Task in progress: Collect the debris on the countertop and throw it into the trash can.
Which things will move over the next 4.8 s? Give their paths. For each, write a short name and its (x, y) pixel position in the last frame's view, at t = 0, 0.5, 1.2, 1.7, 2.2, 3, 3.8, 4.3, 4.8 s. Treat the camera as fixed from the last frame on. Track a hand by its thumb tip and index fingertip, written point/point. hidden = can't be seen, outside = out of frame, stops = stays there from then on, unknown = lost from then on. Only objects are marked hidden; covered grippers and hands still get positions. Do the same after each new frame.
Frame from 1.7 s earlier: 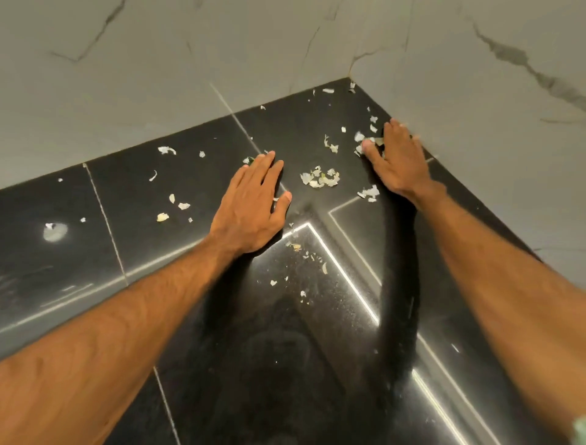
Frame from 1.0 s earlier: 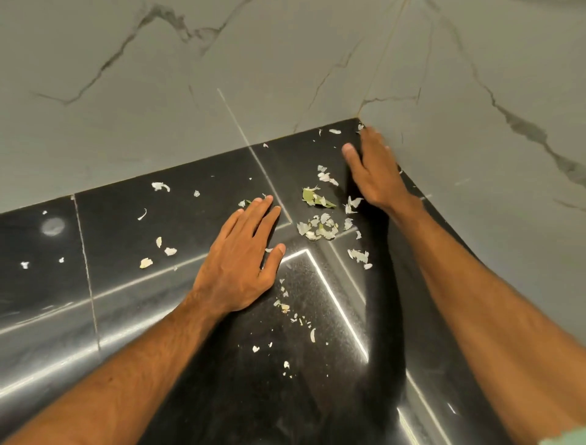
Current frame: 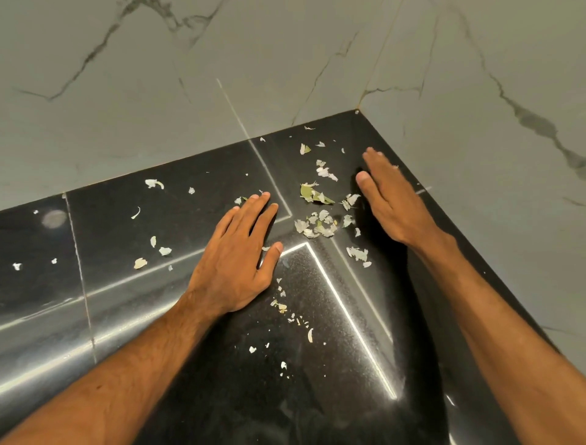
white peel scraps with a green leaf: (320, 218) (322, 220) (321, 219) (320, 219) (318, 215) (291, 251) (276, 298) (260, 310) (258, 305)
left hand: (279, 242)/(272, 202) (278, 243)/(272, 203) (279, 243)/(272, 202) (279, 243)/(273, 201) (278, 243)/(272, 203) (271, 231)/(262, 195) (247, 240)/(267, 220) (186, 279)/(153, 226) (141, 269)/(83, 238)
right hand: (364, 177)/(370, 154) (350, 201)/(361, 173) (315, 121)/(349, 112) (307, 131)/(326, 126) (352, 182)/(351, 162) (329, 198)/(336, 174) (320, 306)/(333, 276) (281, 307)/(327, 282) (271, 306)/(322, 281)

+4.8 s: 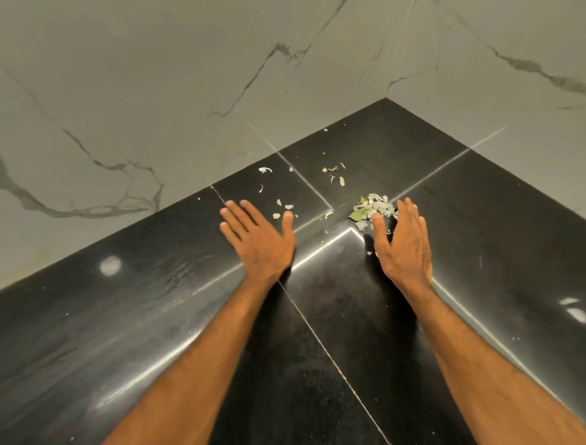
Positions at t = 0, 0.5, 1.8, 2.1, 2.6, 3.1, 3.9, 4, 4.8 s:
white peel scraps with a green leaf: (374, 210) (369, 208) (370, 209) (367, 209) (369, 208) (370, 208) (374, 215) (382, 214) (388, 223)
left hand: (286, 212)/(239, 204) (304, 197)/(269, 175) (355, 173)/(346, 150) (348, 137)/(344, 119) (359, 135)/(362, 119) (362, 178)/(366, 163) (360, 218)/(350, 193) (373, 217)/(362, 193) (369, 197)/(382, 196)
right hand: (379, 214)/(403, 202) (371, 217)/(402, 200) (372, 215)/(397, 197) (371, 215)/(396, 196) (371, 213)/(395, 197) (372, 214)/(398, 199) (398, 212)/(406, 198) (406, 212)/(409, 198) (434, 218)/(433, 201)

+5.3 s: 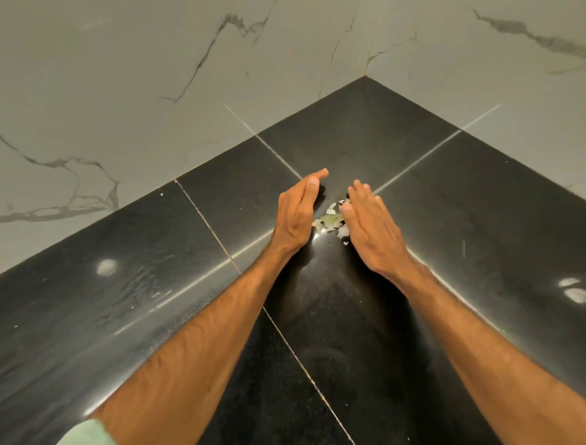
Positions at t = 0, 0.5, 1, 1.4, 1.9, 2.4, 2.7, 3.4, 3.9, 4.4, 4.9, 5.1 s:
white peel scraps with a green leaf: (333, 220) (327, 229) (333, 209) (333, 226) (346, 229) (354, 234) (357, 234) (334, 246) (352, 221) (325, 230) (316, 233) (313, 231)
left hand: (314, 178)/(327, 171) (317, 180)/(330, 175) (326, 185)/(332, 173) (285, 184)/(301, 174) (296, 197)/(311, 190) (312, 201)/(317, 199) (316, 204)/(318, 198) (319, 204)/(317, 196) (288, 211)/(317, 205) (313, 212)/(333, 210) (312, 217)/(321, 212) (315, 219)/(322, 211)
right hand: (346, 205)/(352, 186) (333, 209)/(323, 196) (330, 210)/(346, 189) (316, 219)/(323, 202) (350, 198)/(345, 186) (340, 231)/(340, 221) (342, 270)/(359, 202) (359, 251)/(350, 254) (349, 229)/(354, 217) (336, 239)/(319, 223) (340, 238)/(330, 208) (329, 226)/(328, 210)

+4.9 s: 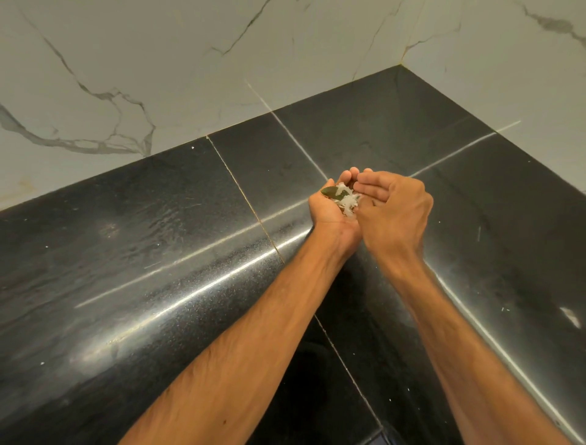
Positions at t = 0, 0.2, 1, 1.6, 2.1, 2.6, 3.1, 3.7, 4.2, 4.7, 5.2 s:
white peel scraps with a green leaf: (342, 197) (340, 195) (325, 190) (304, 185) (301, 187) (303, 191) (299, 192) (300, 191) (299, 195) (314, 216) (330, 207)
left hand: (341, 182)/(353, 175) (344, 184)/(355, 173) (327, 181)/(337, 165) (307, 175)/(315, 158) (302, 176)/(315, 160) (303, 179)/(316, 163) (300, 180)/(312, 165) (301, 181)/(313, 164) (302, 183)/(313, 167) (312, 201)/(336, 187) (327, 195)/(348, 182)
right hand: (369, 201)/(362, 171) (360, 188)/(361, 172) (393, 193)/(383, 177) (336, 202)/(378, 181) (348, 212)/(345, 187) (324, 227)/(362, 188) (345, 201)/(346, 193) (369, 241)/(349, 222) (364, 233)/(359, 231) (354, 190)/(354, 177) (351, 193)/(331, 189)

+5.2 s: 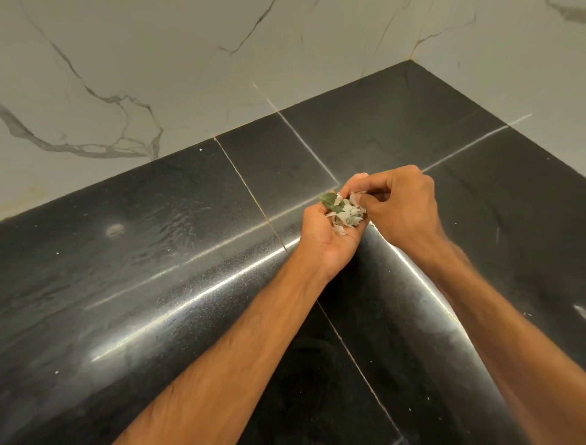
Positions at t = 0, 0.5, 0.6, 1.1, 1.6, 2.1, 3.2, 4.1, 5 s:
white peel scraps with a green leaf: (343, 210) (342, 204) (341, 203) (319, 200) (307, 205) (313, 212) (340, 322) outside outside
left hand: (341, 198)/(362, 184) (342, 193)/(359, 178) (341, 192)/(359, 176) (318, 192)/(339, 174) (305, 197)/(327, 178) (310, 202)/(332, 183) (343, 308)/(372, 289) outside outside/(322, 441)
right hand: (365, 196)/(345, 192) (372, 190)/(357, 180) (371, 186)/(358, 178) (368, 251)/(406, 221) (391, 217)/(396, 188) (363, 248)/(353, 237) (414, 369)/(414, 352) outside outside

